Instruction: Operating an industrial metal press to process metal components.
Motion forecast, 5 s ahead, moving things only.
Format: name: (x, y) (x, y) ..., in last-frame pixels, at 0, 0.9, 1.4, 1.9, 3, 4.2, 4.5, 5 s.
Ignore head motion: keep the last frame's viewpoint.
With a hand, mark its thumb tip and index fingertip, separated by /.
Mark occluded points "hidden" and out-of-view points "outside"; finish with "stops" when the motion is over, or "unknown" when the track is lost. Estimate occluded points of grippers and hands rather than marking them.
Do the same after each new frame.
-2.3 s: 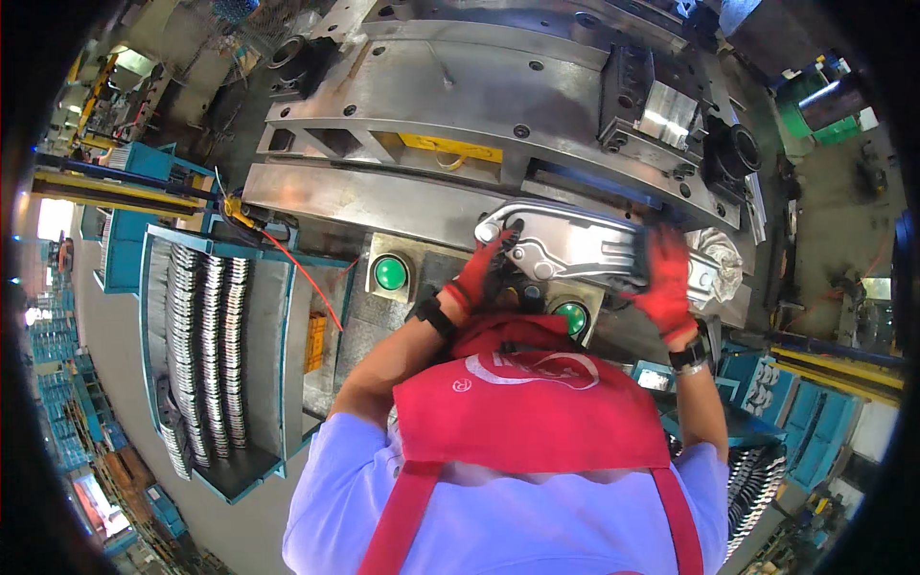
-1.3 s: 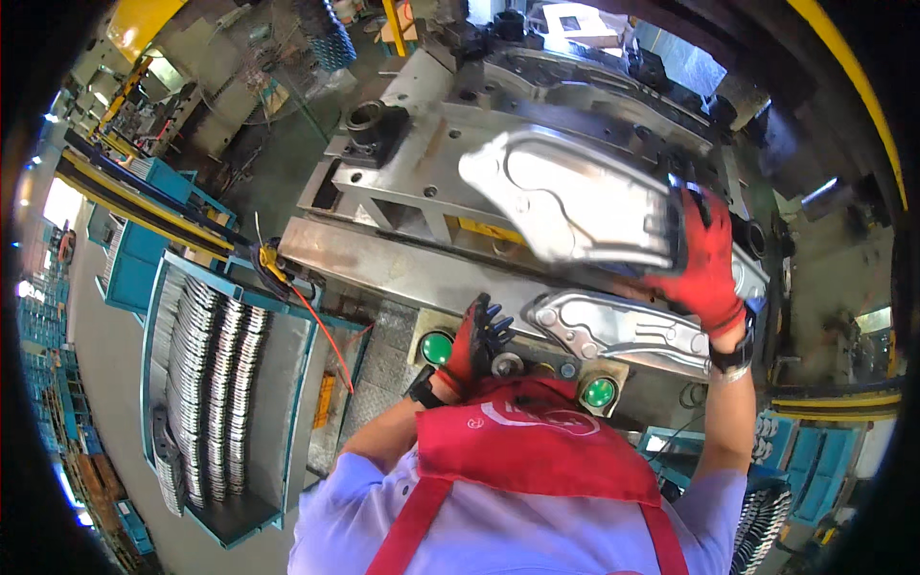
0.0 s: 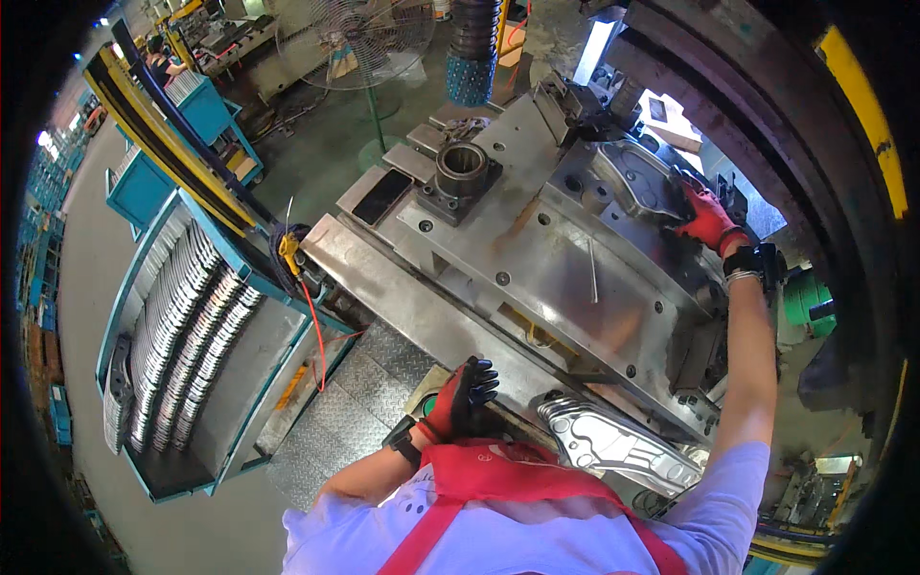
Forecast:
stamped silver metal bracket: (673, 204) (679, 222) (679, 222) (679, 222) (695, 228) (450, 352) (459, 336) (464, 340)
stamped silver metal bracket: (630, 450) (630, 450) (630, 450) (630, 450) (630, 450) (620, 440) (618, 440) (680, 366)
left hand: (470, 369)/(488, 366) (413, 367)/(403, 350) (452, 396)/(427, 374) (448, 391)/(423, 371) (677, 248)/(694, 193) (428, 368)/(450, 310) (432, 348)/(457, 300) (444, 354)/(461, 301)
right hand: (678, 235)/(684, 180) (629, 403)/(649, 365) (610, 405)/(620, 395) (598, 391)/(611, 378) (561, 484)/(576, 479) (613, 468)/(649, 424) (616, 468)/(648, 426) (674, 416)/(727, 353)

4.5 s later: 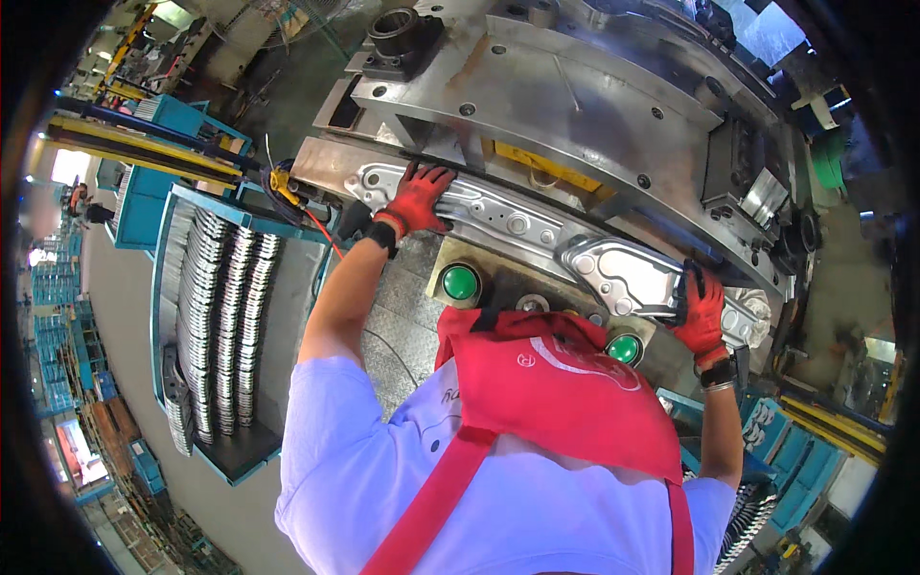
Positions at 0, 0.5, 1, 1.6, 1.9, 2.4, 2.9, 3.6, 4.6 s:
stamped silver metal bracket: (661, 287) (698, 170) (665, 21) (653, 22) (660, 33) (660, 33) (660, 33) (660, 33) (681, 25)
left hand: (442, 227)/(454, 171) (455, 229)/(457, 169) (469, 232)/(451, 185) (470, 239)/(448, 197) (438, 247)/(410, 225) (463, 290)/(441, 268) (458, 287)/(439, 269) (471, 274)/(453, 255) (679, 61)/outside
right hand: (668, 324)/(691, 269) (712, 240)/(749, 150) (675, 61)/(680, 5) (667, 61)/(671, 8) (639, 100)/(648, 35) (620, 348)/(645, 343) (609, 349)/(646, 341) (606, 348)/(641, 341) (602, 350)/(637, 342)

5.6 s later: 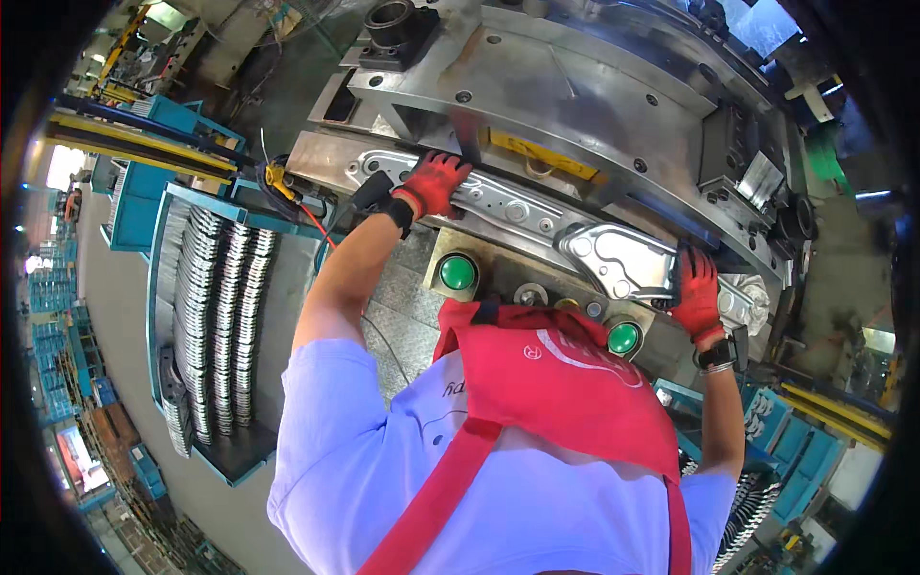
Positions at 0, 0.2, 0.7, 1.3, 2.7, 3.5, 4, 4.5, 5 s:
stamped silver metal bracket: (658, 273) (658, 273) (686, 109) (652, 12) (656, 25) (656, 25) (656, 25) (664, 24) (668, 21)
left hand: (455, 214)/(469, 167) (454, 215)/(469, 167) (457, 220)/(469, 169) (467, 226)/(475, 174) (473, 269)/(448, 253) (457, 279)/(431, 253) (584, 77)/(588, 31) (658, 43)/(653, 2) (665, 39)/outside
right hand: (662, 306)/(683, 247) (663, 308)/(684, 250) (705, 194)/(733, 92) (667, 47)/(667, 1) (616, 291)/(628, 279) (602, 343)/(628, 333) (610, 339)/(629, 327) (611, 347)/(627, 347) (619, 347)/(630, 342)

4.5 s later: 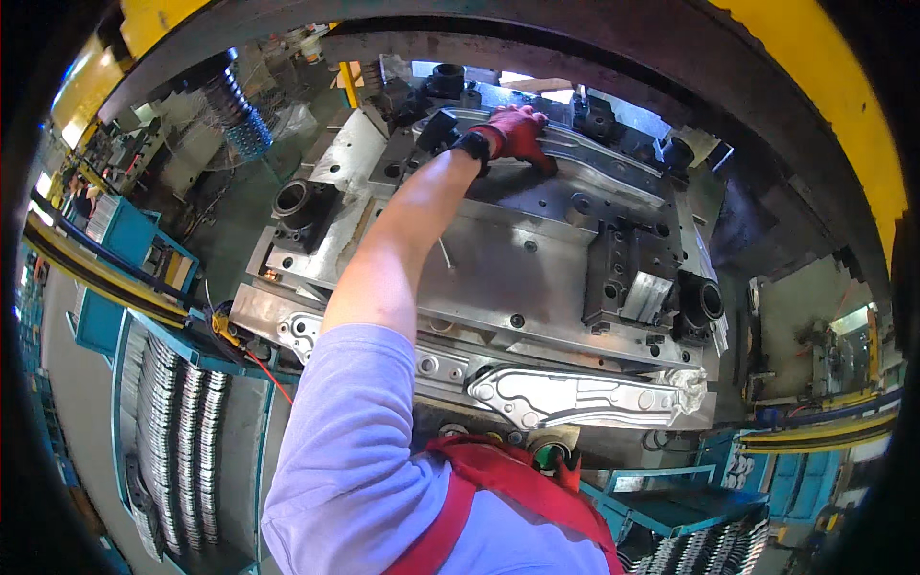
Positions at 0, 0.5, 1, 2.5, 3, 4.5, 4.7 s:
stamped silver metal bracket: (553, 144) (555, 142) (442, 274) (388, 350) stops
stamped silver metal bracket: (578, 397) (578, 397) (578, 397) (562, 229) (543, 132) (547, 142) (547, 142)
left hand: (546, 169)/(541, 122) (550, 166)/(541, 118) (410, 308)/(417, 220) (369, 366)/(376, 314) (376, 369)/(381, 321) (392, 422)/(373, 402) (389, 421)/(375, 400)
right hand: (553, 456)/(572, 451) (557, 457)/(571, 449) (568, 453)/(572, 446) (582, 302)/(606, 209) (559, 170)/(564, 112) (552, 455)/(570, 446) (553, 455)/(571, 444)

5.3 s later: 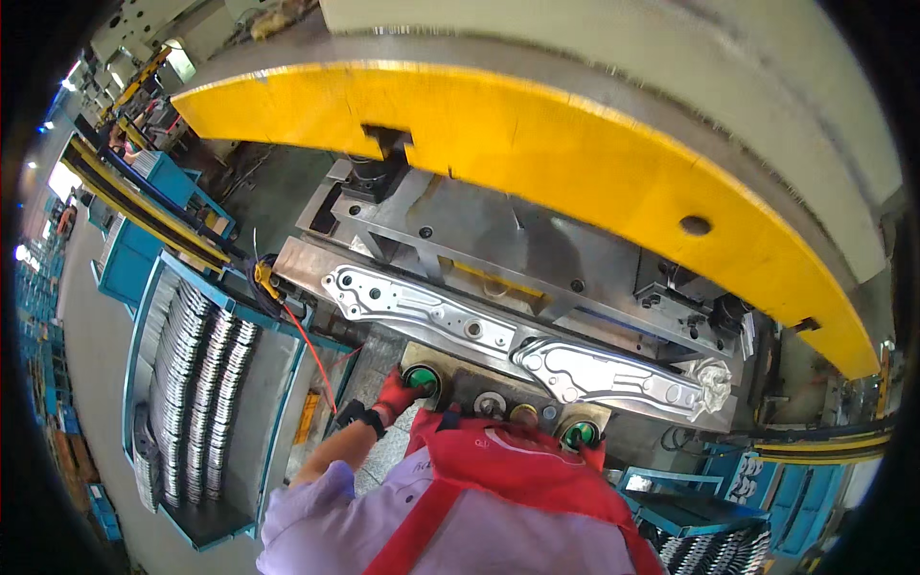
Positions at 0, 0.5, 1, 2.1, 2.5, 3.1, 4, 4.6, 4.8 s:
stamped silver metal bracket: (603, 134) (603, 134) (614, 138) (429, 310) (437, 313) stops
stamped silver metal bracket: (612, 375) (612, 375) (612, 375) (606, 375) (610, 374) (605, 159) (593, 128) (604, 135) (604, 135)
left hand: (425, 388)/(407, 368) (535, 180)/(533, 129) (612, 157)/(608, 115) (404, 327)/(420, 278) (408, 326)/(425, 280) (415, 328)/(427, 281) (415, 336)/(427, 288) (414, 353)/(396, 317) (409, 383)/(394, 367)
right hand: (574, 440)/(591, 429) (576, 436)/(594, 430) (566, 443)/(593, 439) (617, 410)/(638, 368) (611, 404)/(630, 352) (619, 217)/(643, 135) (603, 161)/(606, 105) (589, 354)/(600, 316) (609, 425)/(622, 418)

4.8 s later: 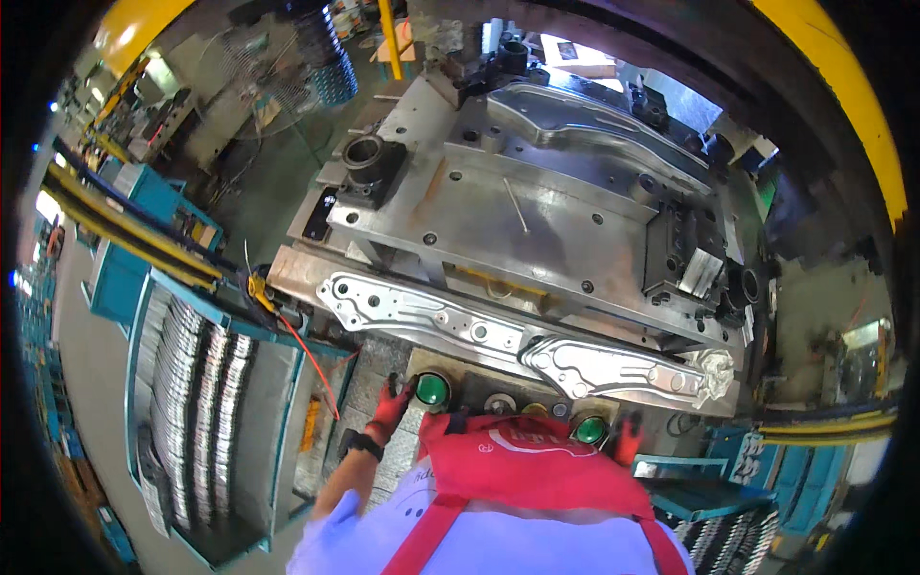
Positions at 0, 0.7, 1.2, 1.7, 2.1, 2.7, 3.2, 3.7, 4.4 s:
stamped silver metal bracket: (604, 126) (604, 126) (604, 126) (604, 126) (615, 119) (465, 295) (434, 311) stops
stamped silver metal bracket: (618, 369) (618, 369) (618, 369) (618, 369) (618, 369) (618, 369) (615, 365) (623, 356) (600, 110)
left hand: (415, 387)/(398, 372) (430, 396)/(411, 377) (429, 397)/(409, 387) (571, 160)/(568, 101) (612, 147)/(600, 101) (438, 321)/(451, 245) (401, 327)/(415, 275) (406, 327)/(417, 277) (413, 331)/(423, 284)
right hand: (616, 417)/(629, 409) (575, 430)/(616, 422) (574, 431)/(614, 421) (574, 432)/(612, 423) (570, 438)/(608, 428) (594, 433)/(604, 419) (614, 399)/(633, 346) (627, 392)/(653, 328) (618, 155)/(625, 96)

